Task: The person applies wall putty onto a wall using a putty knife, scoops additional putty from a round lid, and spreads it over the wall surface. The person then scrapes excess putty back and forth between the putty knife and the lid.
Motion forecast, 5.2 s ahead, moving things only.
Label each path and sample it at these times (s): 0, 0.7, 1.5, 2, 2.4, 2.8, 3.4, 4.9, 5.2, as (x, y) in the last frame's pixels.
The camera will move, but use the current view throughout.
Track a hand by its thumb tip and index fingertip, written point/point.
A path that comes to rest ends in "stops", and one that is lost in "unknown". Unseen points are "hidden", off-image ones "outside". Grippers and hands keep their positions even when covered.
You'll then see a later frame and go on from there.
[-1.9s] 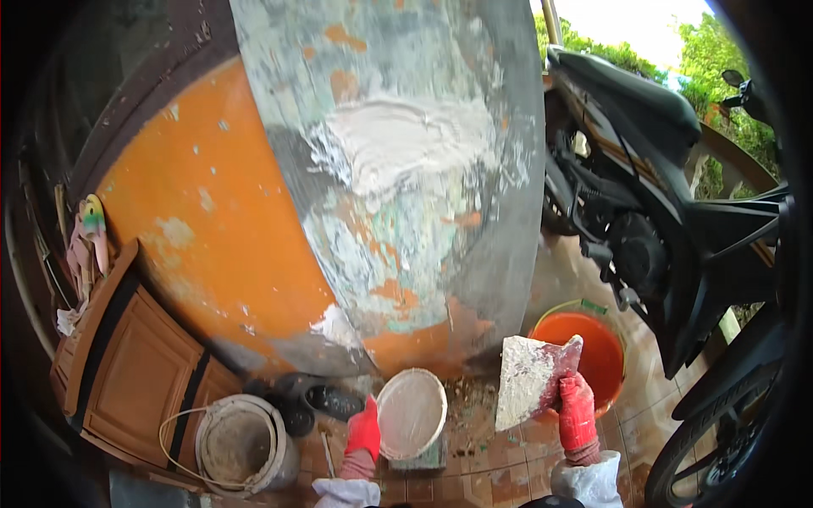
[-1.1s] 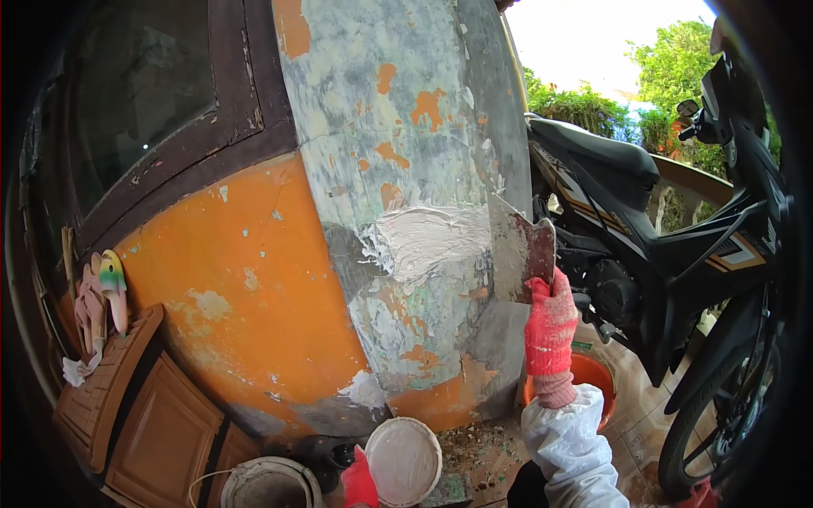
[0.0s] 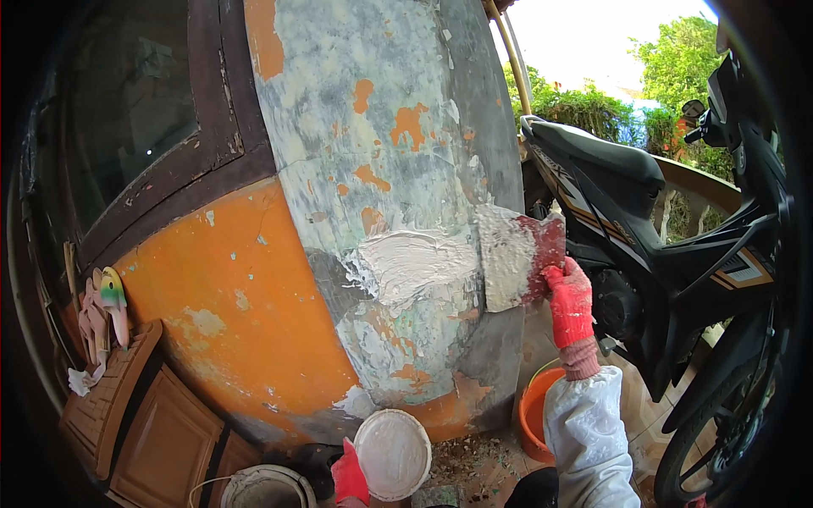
wide red putty knife: (517, 257) (487, 256) (428, 269) (397, 296) (481, 352) (499, 387) (489, 394) (502, 401) (506, 411)
round white lid: (391, 455) (395, 451) (390, 453) (391, 452) (391, 424) (412, 416) (428, 410) (432, 417) (431, 424)
left hand: (350, 438)/(360, 458) (353, 439)/(360, 456) (341, 441)/(352, 457) (349, 444)/(356, 451) (327, 406)/(347, 422) (344, 402)/(368, 413) (364, 402)/(388, 413) (387, 399)/(394, 403) (389, 408)/(391, 406)
right hand: (546, 268)/(542, 265) (521, 263)/(519, 259) (465, 270)/(467, 263) (440, 292)/(440, 288) (515, 373)/(513, 368) (524, 411)/(517, 396) (509, 427)/(501, 401) (517, 391)/(501, 388) (524, 401)/(508, 405)

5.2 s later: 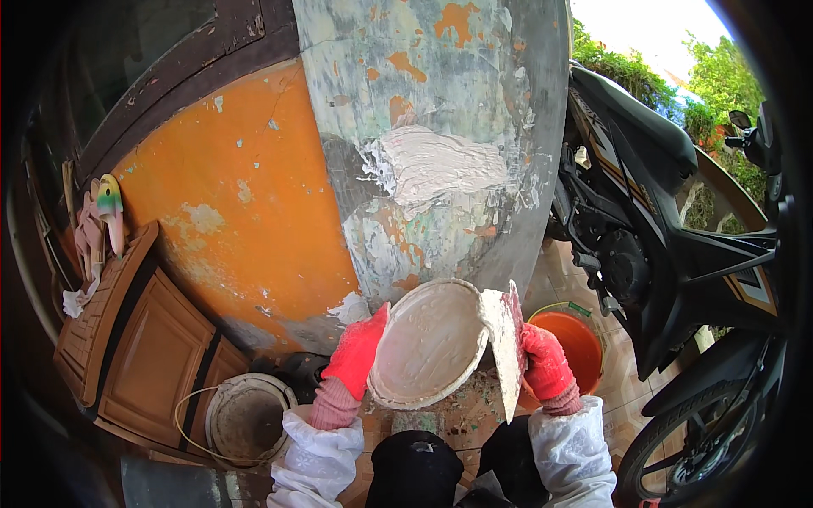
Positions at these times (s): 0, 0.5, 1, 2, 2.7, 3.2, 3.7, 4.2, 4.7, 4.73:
wide red putty knife: (506, 344) (511, 337) (521, 335) (492, 332) (499, 363) (518, 343) (516, 366) (529, 332) (522, 339) (523, 341)
left hand: (388, 320)/(389, 319) (390, 315)/(399, 329) (375, 308)/(380, 314) (370, 312)/(382, 327) (377, 324)/(392, 339) (379, 326)/(396, 337) (381, 328)/(389, 339) (378, 329)/(387, 339) (371, 319)/(374, 331) (370, 320)/(371, 330)
right hand: (526, 337)/(509, 338) (538, 331)/(530, 334) (558, 319)/(550, 326) (515, 388)/(513, 347) (521, 408)/(516, 369) (558, 340)/(550, 345) (548, 354)/(534, 352) (567, 334)/(558, 332) (556, 360)/(557, 347) (556, 362)/(558, 349)

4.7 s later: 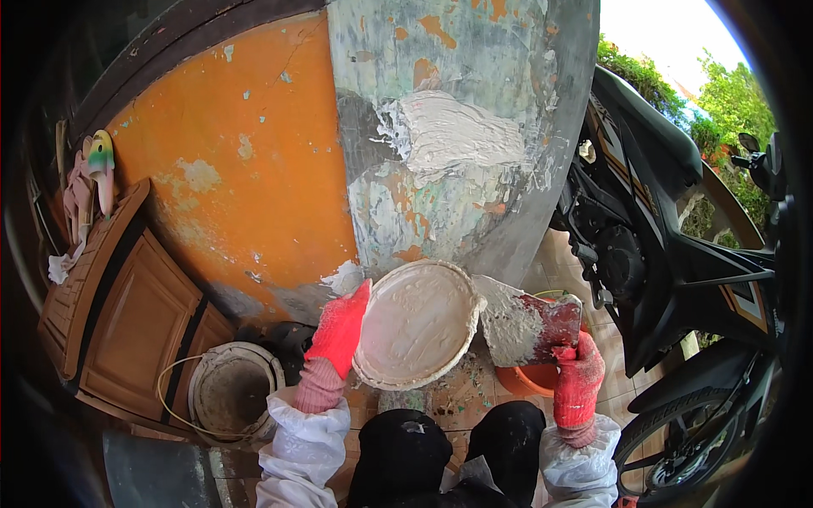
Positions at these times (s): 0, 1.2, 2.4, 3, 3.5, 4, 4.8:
wide red putty knife: (525, 323) (501, 347) (480, 344) (481, 345) (470, 342) (467, 351) (511, 333)
left hand: (368, 290)/(366, 301) (357, 326)/(370, 337) (385, 364)/(376, 360) (382, 370)/(383, 365) (374, 377)/(376, 364) (379, 370)/(374, 357) (374, 350)/(370, 348)
right hand: (557, 348)/(559, 334) (516, 387)/(524, 362) (493, 387)/(502, 360) (497, 386)/(507, 353) (487, 384)/(501, 355) (493, 375)/(493, 371) (548, 351)/(538, 357)

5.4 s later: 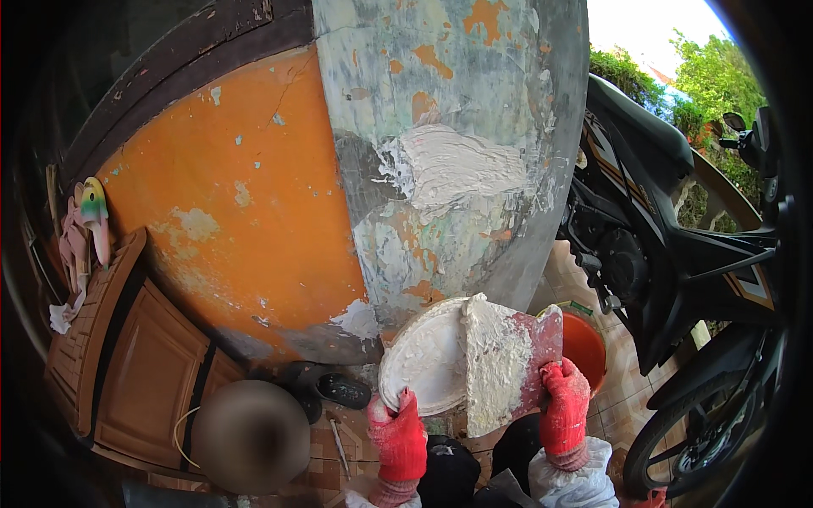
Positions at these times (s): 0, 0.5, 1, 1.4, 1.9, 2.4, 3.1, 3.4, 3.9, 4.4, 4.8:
wide red putty knife: (508, 362) (490, 373) (548, 281) (539, 224) (470, 200) (483, 223) (490, 223) (512, 186) (497, 201) (504, 184) (501, 198)
round white lid: (434, 358) (435, 354) (441, 327) (440, 329) (426, 334) stops
left hand: (407, 393)/(399, 391) (416, 389)/(411, 388) (416, 361)/(418, 365) (416, 365)/(417, 365) (399, 368)/(404, 374) (399, 367)/(401, 371) (398, 368)/(398, 370) (399, 367)/(399, 368) (400, 368)/(400, 366) stops
right hand: (549, 367)/(539, 369) (537, 375)/(527, 378) (581, 318)/(572, 309) (554, 288)/(561, 242) (466, 251)/(448, 218) (483, 266)/(464, 236) (494, 268)/(477, 238) (553, 228)/(546, 193) (538, 193)/(534, 181) (544, 189)/(544, 173) (539, 195)/(536, 182)

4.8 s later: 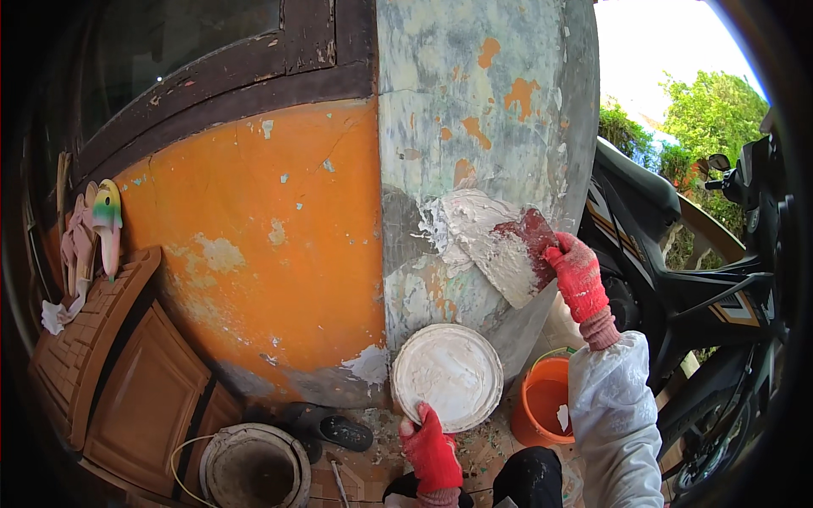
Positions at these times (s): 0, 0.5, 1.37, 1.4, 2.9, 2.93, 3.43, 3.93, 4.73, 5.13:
wide red putty knife: (516, 255) (519, 257) (508, 264) (501, 263) (503, 269) (509, 268) (547, 277) (552, 282) (515, 279) (521, 299)
round white lid: (447, 378) (447, 379) (439, 381) (438, 380) (439, 380) (438, 381) (437, 381) (435, 382) (428, 387) (427, 386)
left hand: (424, 407)/(422, 404) (424, 409)/(423, 406) (412, 410)/(412, 411) (412, 410)/(412, 411) (411, 412)/(414, 414) (410, 412)/(412, 415) (409, 412)/(406, 408) (408, 415)/(402, 406) (398, 423)/(401, 414) (407, 423)/(400, 414)
right hand: (549, 252)/(546, 241) (551, 248)/(545, 241) (542, 266)/(537, 259) (536, 267)/(532, 260) (530, 274)/(527, 265) (538, 274)/(534, 267) (569, 300)/(564, 292) (543, 326)/(554, 291) (498, 298)/(498, 278) (514, 316)/(515, 296)

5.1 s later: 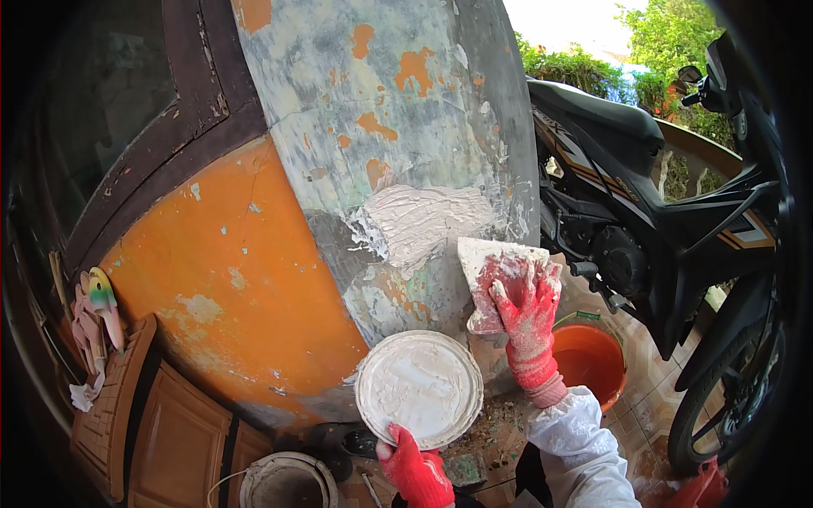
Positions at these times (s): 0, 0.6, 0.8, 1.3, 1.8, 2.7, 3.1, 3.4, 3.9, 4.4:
wide red putty knife: (502, 279) (489, 279) (516, 252) (453, 272) (475, 278) (482, 391) (495, 376) (491, 401) (512, 372) (508, 391)
round white lid: (419, 390) (419, 389) (417, 390) (419, 388) (420, 389) (442, 381) (455, 389) (465, 398) (474, 406) (466, 410)
left hand: (404, 430)/(398, 421) (403, 430)/(414, 434) (395, 428)/(400, 426) (392, 427)/(393, 421) (395, 427)/(397, 422) (415, 420)/(419, 414) (428, 418)/(423, 411) (426, 416)/(425, 408) (430, 415)/(430, 405) (419, 407)/(423, 401)
right hand: (500, 299)/(493, 278) (490, 314)/(481, 282) (522, 295)/(523, 268) (483, 263)/(482, 262) (504, 268)/(504, 268) (513, 362)/(517, 362) (522, 349)/(528, 349) (521, 367)/(522, 358) (534, 354)/(537, 350) (532, 360)/(536, 360)

